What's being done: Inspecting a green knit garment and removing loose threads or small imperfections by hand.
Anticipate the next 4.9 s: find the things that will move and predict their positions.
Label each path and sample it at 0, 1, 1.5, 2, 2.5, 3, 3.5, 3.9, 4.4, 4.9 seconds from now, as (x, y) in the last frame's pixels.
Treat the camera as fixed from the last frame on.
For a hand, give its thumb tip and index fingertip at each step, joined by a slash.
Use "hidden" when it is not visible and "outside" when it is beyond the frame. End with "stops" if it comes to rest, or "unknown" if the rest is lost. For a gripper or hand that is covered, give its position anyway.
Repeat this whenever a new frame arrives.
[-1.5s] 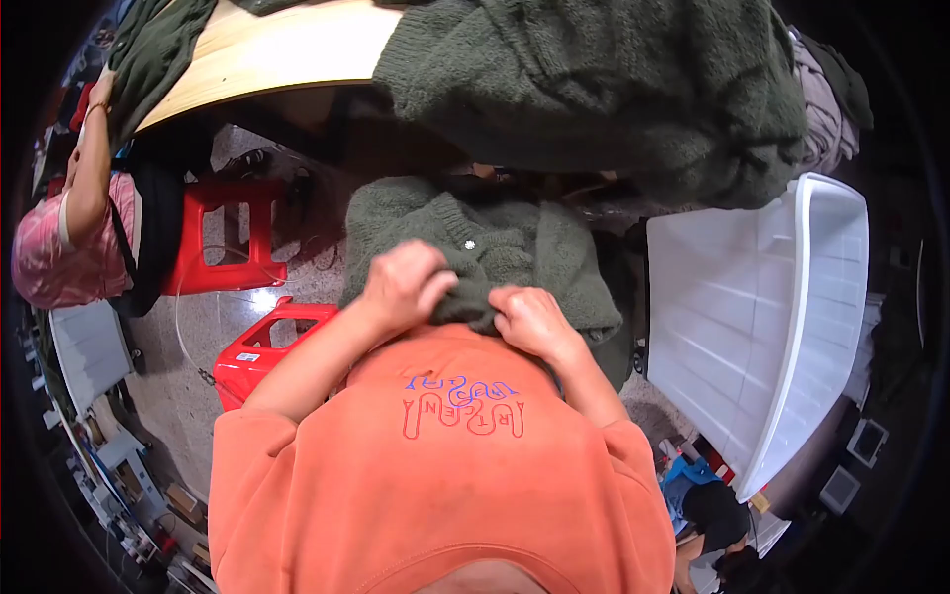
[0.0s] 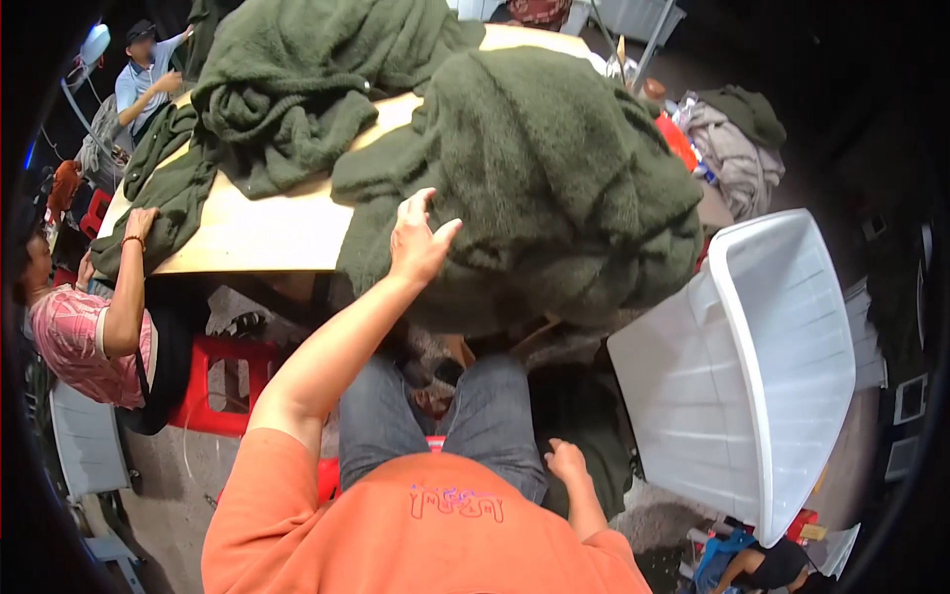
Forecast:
green knit cardigan: (512, 156) (461, 284) (466, 305) (385, 305) (306, 341) (401, 422) (402, 422) (401, 417) (395, 409) (400, 407)
left hand: (459, 224)/(427, 190) (471, 477)/(483, 458) (432, 286)/(432, 285) (196, 341)/(220, 270) (181, 429)/(182, 346) (386, 414)/(388, 402) (427, 424)/(410, 412) (445, 413)/(436, 400) (456, 418)/(451, 407) (448, 410)/(443, 403)
right hand: (548, 455)/(552, 440) (507, 378)/(491, 372) (464, 361)/(472, 339) (577, 292)/(573, 287) (482, 291)/(475, 273) (545, 445)/(549, 420) (484, 428)/(473, 411) (478, 429)/(458, 422) (475, 412)/(477, 402) (470, 436)/(467, 425)

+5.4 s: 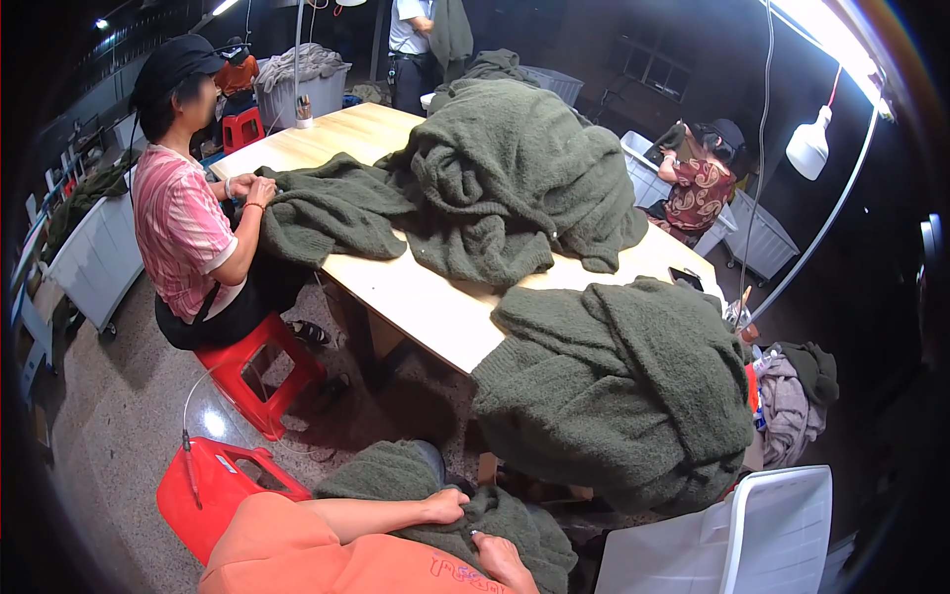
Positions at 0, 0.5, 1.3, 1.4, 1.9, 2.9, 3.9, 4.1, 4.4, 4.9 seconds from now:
left hand: (460, 514)/(467, 509) (472, 519)/(461, 515) (468, 511)/(463, 509) (468, 512)/(463, 510) (472, 510)/(462, 510) (469, 532)/(469, 528) (470, 523)/(467, 521) stops
right hand: (478, 549)/(476, 544) (473, 548)/(474, 539) (471, 547)/(472, 537) (471, 547)/(472, 538) (471, 547)/(473, 538) (472, 537)/(474, 524) stops

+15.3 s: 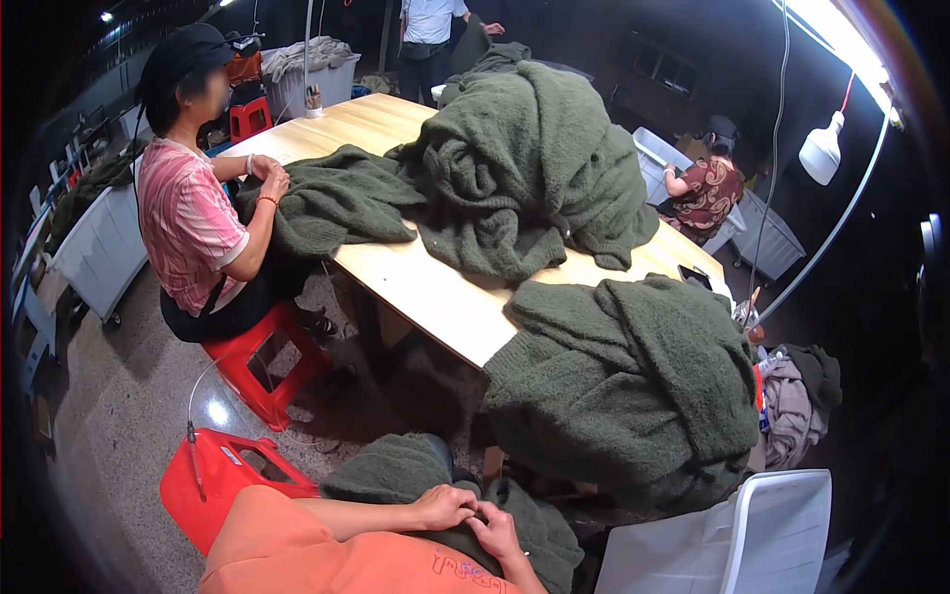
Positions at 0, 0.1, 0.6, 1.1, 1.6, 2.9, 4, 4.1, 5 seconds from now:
green knit cardigan: (460, 490) (462, 489) (462, 490) (462, 490) (461, 489) (461, 513) (475, 505) stops
right hand: (467, 521)/(472, 504) (471, 519)/(475, 512) (475, 519)/(477, 517) (475, 519)/(477, 517) (478, 519)/(477, 516) (485, 535)/(502, 521) (484, 534)/(484, 525) (485, 534)/(487, 524) (473, 523)/(479, 518)

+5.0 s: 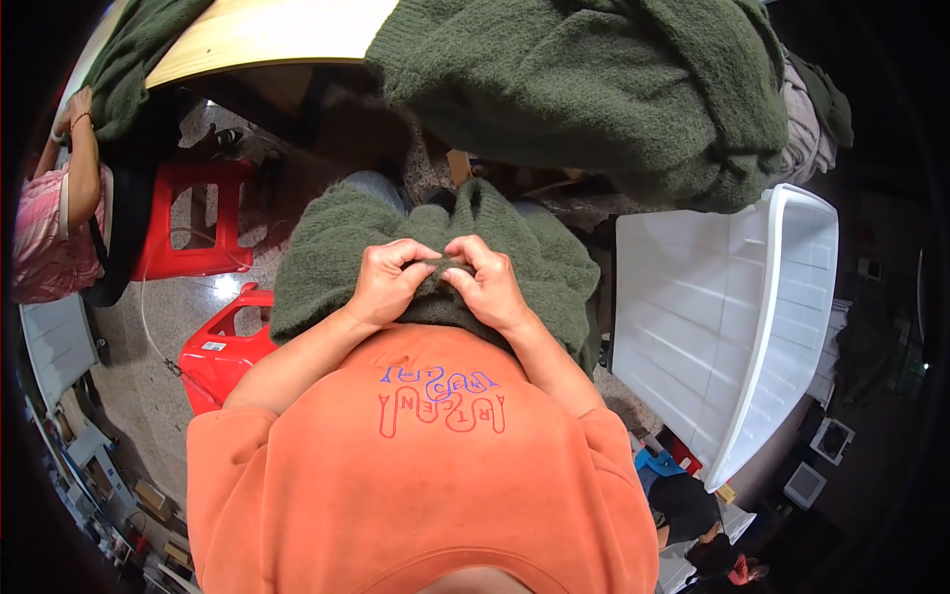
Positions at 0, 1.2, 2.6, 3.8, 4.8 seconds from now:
left hand: (432, 265)/(438, 259) (437, 264)/(441, 263) (434, 291)/(439, 288) (421, 274)/(433, 264) (413, 271)/(415, 262)
right hand: (447, 274)/(451, 264) (458, 258)/(454, 254) (457, 282)/(454, 274) (453, 285)/(452, 279) (438, 275)/(434, 262)

